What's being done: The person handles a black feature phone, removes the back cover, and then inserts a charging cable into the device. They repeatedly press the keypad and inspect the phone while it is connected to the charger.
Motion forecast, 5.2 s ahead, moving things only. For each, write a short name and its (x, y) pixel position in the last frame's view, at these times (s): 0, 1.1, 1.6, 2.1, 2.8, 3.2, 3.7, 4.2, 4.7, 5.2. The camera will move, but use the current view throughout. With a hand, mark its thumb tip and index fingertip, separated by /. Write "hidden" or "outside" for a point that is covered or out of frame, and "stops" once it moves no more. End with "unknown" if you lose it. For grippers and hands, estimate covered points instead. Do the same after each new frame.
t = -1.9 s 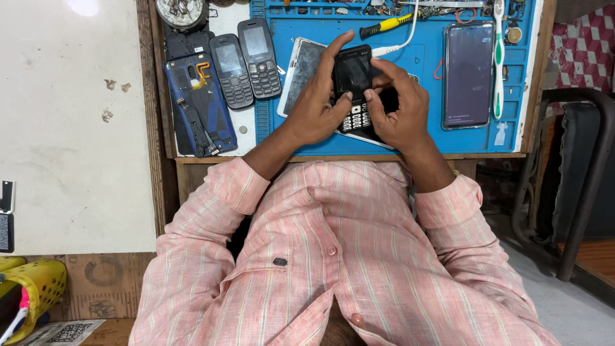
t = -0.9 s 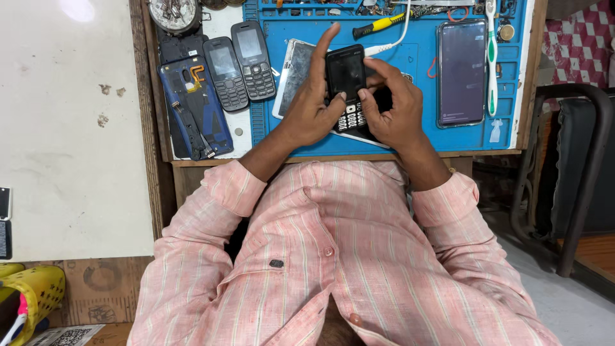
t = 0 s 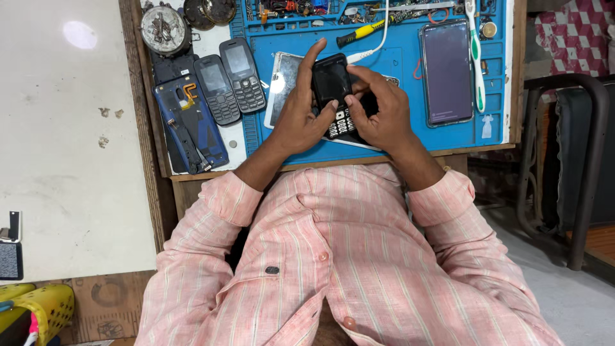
black feature phone: (334, 95) (334, 95) (326, 77) (324, 77) stops
left hand: (333, 105)/(318, 41) (330, 99)/(323, 40) (323, 82)/(299, 35) (320, 79)/(311, 46) (335, 96)/(312, 49) stops
right hand: (347, 96)/(352, 67) (346, 95)/(357, 62) (345, 99)/(348, 73) (339, 96)/(340, 73) (335, 97)/(338, 66) (336, 97)/(336, 67) stops

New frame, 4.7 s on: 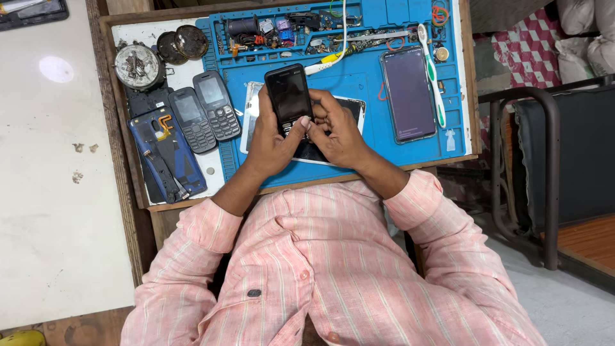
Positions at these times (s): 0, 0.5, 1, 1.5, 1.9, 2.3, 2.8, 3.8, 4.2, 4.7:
left hand: (305, 118)/(278, 76) (304, 117)/(277, 76) (305, 118)/(268, 67) (305, 118)/(266, 67) (298, 127)/(260, 69) (301, 127)/(260, 70) (299, 126)/(264, 68) (302, 121)/(267, 70) (304, 116)/(270, 69) (302, 117)/(267, 74)
right hand: (306, 119)/(302, 91) (306, 119)/(302, 91) (309, 120)/(300, 93) (314, 123)/(301, 96) (311, 121)/(303, 98) (310, 122)/(304, 104) (311, 120)/(306, 104) (311, 120)/(304, 97) stops

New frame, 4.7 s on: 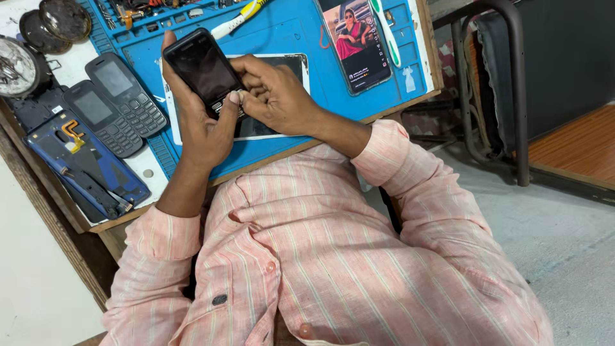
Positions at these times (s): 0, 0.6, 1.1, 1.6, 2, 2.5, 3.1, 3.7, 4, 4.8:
left hand: (233, 93)/(171, 47) (230, 98)/(168, 50) (231, 97)/(168, 50) (230, 97)/(160, 54) (228, 100)/(163, 51) (227, 99)/(164, 49) (226, 102)/(165, 48) (228, 101)/(169, 48) (228, 99)/(170, 47) (222, 93)/(181, 37)

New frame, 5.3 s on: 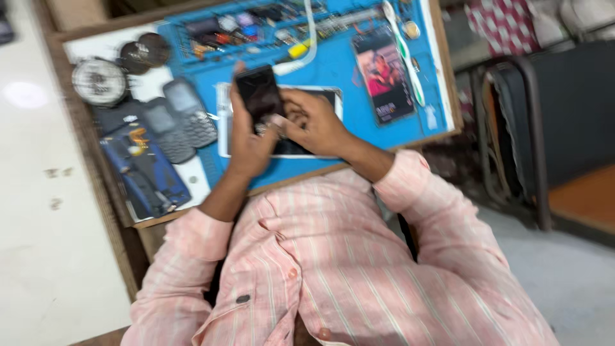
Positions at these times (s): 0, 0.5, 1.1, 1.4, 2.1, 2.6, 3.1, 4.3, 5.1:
black feature phone: (261, 100) (262, 105) (265, 108) (265, 105) (271, 108) (276, 126) (276, 125) (230, 108) (244, 111)
left hand: (278, 117)/(239, 67) (278, 120)/(244, 72) (267, 113)/(252, 82) (272, 113)/(245, 80) (276, 118)/(224, 73) (279, 115)/(249, 68) (276, 122)/(256, 75) (219, 93)/(192, 65) (265, 113)/(217, 69)
right hand: (279, 122)/(271, 96) (282, 123)/(272, 103) (282, 124)/(273, 105) (282, 122)/(274, 104) (291, 112)/(282, 94) (290, 98)/(287, 80) (295, 98)/(298, 88) (285, 96)/(273, 60) (280, 143)/(259, 105)

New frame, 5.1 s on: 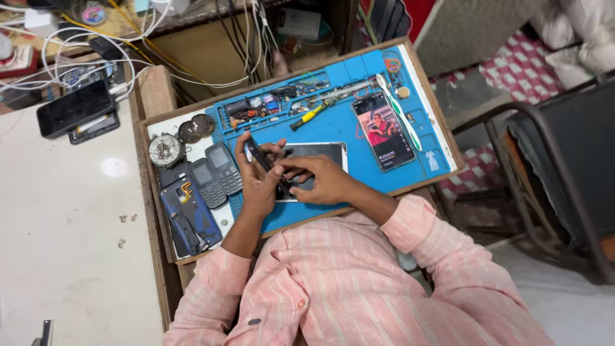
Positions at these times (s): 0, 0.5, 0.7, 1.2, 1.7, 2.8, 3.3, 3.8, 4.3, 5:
black feature phone: (266, 165) (271, 170) (267, 168) (270, 165) (276, 158) (265, 168) (266, 170) (274, 176) (279, 178) (281, 178)
black phone back cover: hidden hidden hidden (270, 163) (278, 156) (284, 160) hidden hidden hidden hidden
left hand: (282, 167)/(248, 135) (283, 168)/(248, 134) (284, 167)/(248, 131) (287, 167)/(247, 130) (284, 180)/(249, 129) (258, 172)/(256, 125) (249, 150)/(246, 118) (239, 152)/(278, 138) (263, 156)/(287, 143) (267, 157)/(287, 140)
right hand: (294, 192)/(278, 162) (295, 193)/(284, 177) (296, 190)/(285, 175) (298, 185)/(283, 165) (304, 175)/(285, 150) (299, 173)/(291, 157) (282, 194)/(279, 161) (281, 215)/(278, 168) (276, 219)/(282, 164) (277, 219)/(282, 168)

